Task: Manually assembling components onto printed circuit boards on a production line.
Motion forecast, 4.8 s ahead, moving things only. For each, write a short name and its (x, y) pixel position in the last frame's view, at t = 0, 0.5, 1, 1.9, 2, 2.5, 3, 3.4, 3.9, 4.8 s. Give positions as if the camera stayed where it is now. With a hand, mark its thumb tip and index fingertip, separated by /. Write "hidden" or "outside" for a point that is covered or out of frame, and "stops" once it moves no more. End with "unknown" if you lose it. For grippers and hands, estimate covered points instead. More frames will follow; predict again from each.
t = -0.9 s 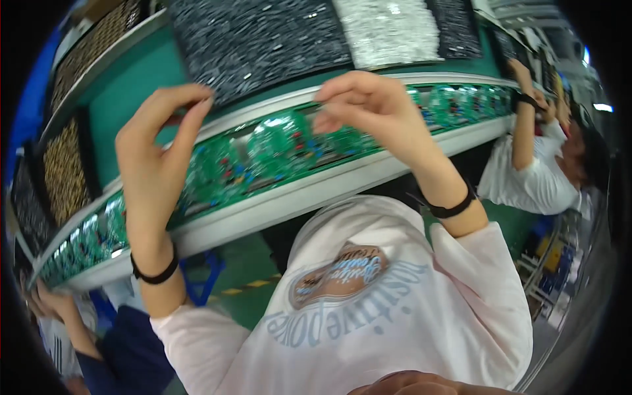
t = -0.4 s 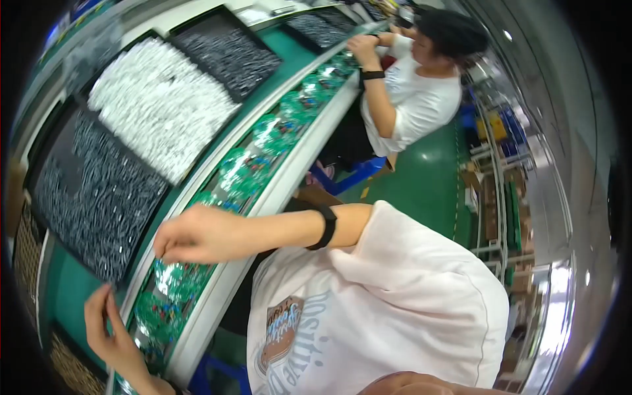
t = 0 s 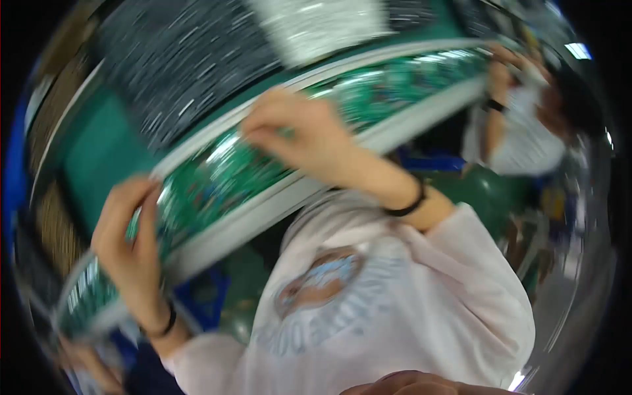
small black capacitor: (154, 187) (172, 204) (174, 192) (173, 204) (182, 182) (185, 181) (190, 175) (192, 176) hidden hidden
small black capacitor: hidden hidden hidden hidden hidden hidden hidden (289, 116) (280, 121) (277, 152)
left hand: (149, 196)/(148, 184) (166, 214)/(166, 203) (163, 205)/(171, 190) (183, 200)/(179, 197) (176, 188)/(174, 182) (177, 186)/(176, 182) (181, 178)/(180, 175) (184, 179)/(181, 175) (188, 176)/(184, 175) unknown

